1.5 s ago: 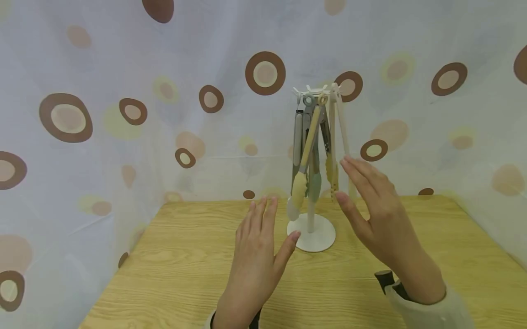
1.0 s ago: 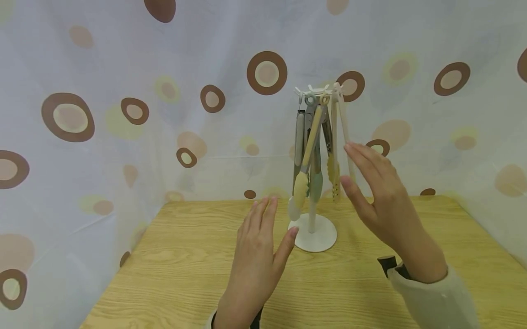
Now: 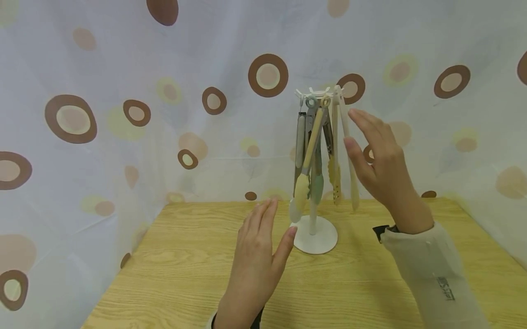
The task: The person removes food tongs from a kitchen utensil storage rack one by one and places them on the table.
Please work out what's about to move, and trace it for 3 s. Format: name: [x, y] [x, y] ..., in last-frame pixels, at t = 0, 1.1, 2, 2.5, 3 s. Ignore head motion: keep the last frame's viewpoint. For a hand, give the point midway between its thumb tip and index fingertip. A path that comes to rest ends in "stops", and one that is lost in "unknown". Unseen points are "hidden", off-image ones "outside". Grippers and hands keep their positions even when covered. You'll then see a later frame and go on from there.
right hand: [351, 131] [341, 92] [331, 91] [327, 94] [327, 95]

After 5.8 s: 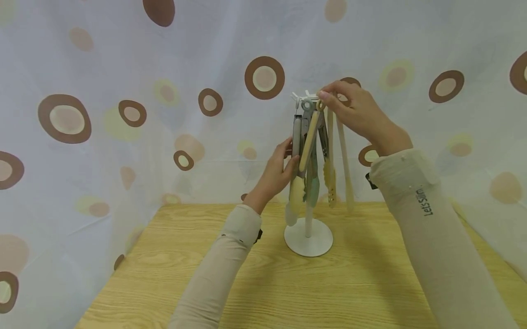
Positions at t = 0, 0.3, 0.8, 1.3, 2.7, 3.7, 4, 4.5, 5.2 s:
steel tongs with white tips: [295, 157] [294, 158] [293, 160] [290, 159] [286, 157] [274, 158] [269, 159] [259, 164] [244, 172]
left hand: [301, 147] [300, 150] [299, 150] [297, 148] [292, 144] [280, 146] [276, 147] [266, 151] [252, 157]

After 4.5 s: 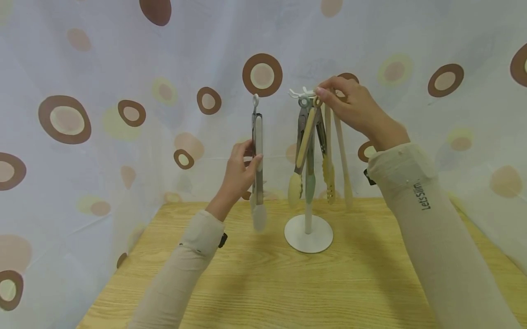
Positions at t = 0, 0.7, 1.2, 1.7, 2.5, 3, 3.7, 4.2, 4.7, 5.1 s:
steel tongs with white tips: [258, 162] [246, 169] [233, 176] [221, 188] [213, 208] [209, 218] [206, 230] [205, 238] [203, 243] [202, 246]
left hand: [264, 148] [251, 155] [237, 161] [229, 170] [221, 187] [218, 197] [218, 209] [221, 217] [218, 221] [217, 225]

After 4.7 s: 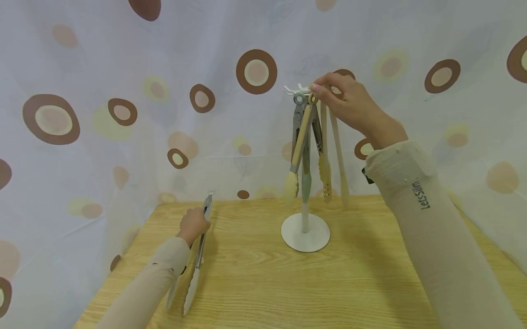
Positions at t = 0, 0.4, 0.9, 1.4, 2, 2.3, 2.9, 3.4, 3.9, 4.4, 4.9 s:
left hand: [213, 221] [212, 226] [214, 227] [215, 228] [214, 227] [214, 230] [214, 204] [255, 170] [292, 152] [301, 153] [304, 155]

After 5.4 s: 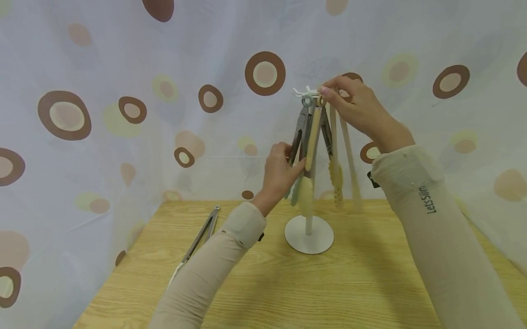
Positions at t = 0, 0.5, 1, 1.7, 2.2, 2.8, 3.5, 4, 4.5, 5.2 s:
steel tongs with green tips: [299, 148] [294, 146] [292, 143] [269, 146] [256, 158] [244, 178] [243, 204] [243, 223] [243, 233] [242, 239]
left hand: [305, 156] [301, 153] [299, 152] [277, 153] [264, 163] [254, 176] [254, 198] [257, 209] [255, 225] [256, 230]

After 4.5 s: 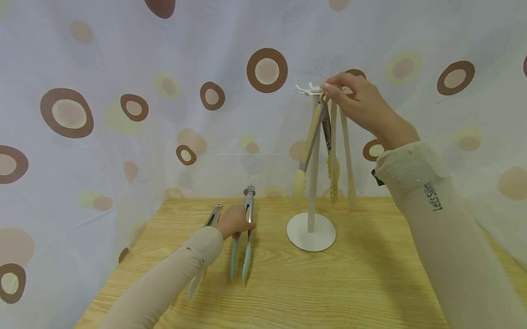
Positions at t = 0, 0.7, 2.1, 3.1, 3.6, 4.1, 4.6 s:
left hand: [257, 223] [257, 228] [257, 233] [260, 232] [257, 228] [265, 202] [267, 183]

